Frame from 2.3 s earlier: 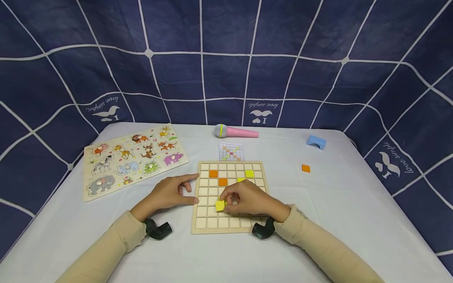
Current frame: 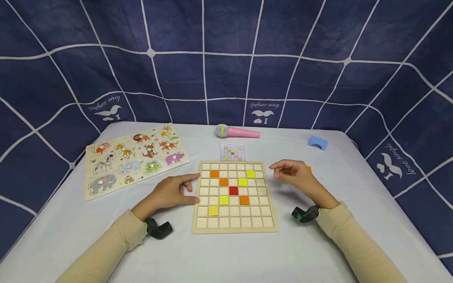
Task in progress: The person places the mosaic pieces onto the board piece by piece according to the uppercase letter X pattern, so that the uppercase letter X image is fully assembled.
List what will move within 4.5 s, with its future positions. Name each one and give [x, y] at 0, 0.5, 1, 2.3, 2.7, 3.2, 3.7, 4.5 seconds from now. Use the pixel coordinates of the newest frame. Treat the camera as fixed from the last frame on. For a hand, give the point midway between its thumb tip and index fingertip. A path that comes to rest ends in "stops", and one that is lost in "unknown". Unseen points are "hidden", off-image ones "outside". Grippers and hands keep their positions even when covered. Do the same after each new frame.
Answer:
orange square mosaic tile: [309, 169] [309, 169] [309, 169] [304, 170] [296, 173] [286, 179] [279, 181] [268, 191]
right hand: [270, 174] [304, 157] [318, 159] [306, 172] [298, 176] [288, 182] [280, 185] [268, 196]

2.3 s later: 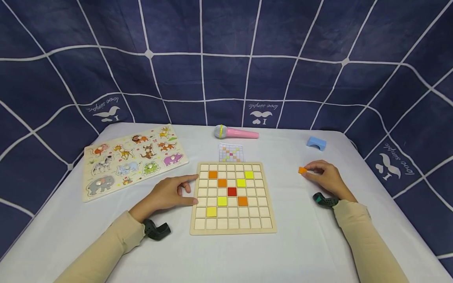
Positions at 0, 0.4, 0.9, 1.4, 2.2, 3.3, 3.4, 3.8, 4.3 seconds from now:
orange square mosaic tile: [302, 171] [294, 173] [284, 179] [277, 182] [266, 192] [257, 207] [256, 208] stops
right hand: [305, 173] [297, 176] [286, 183] [278, 186] [266, 197] [257, 214] [257, 215] stops

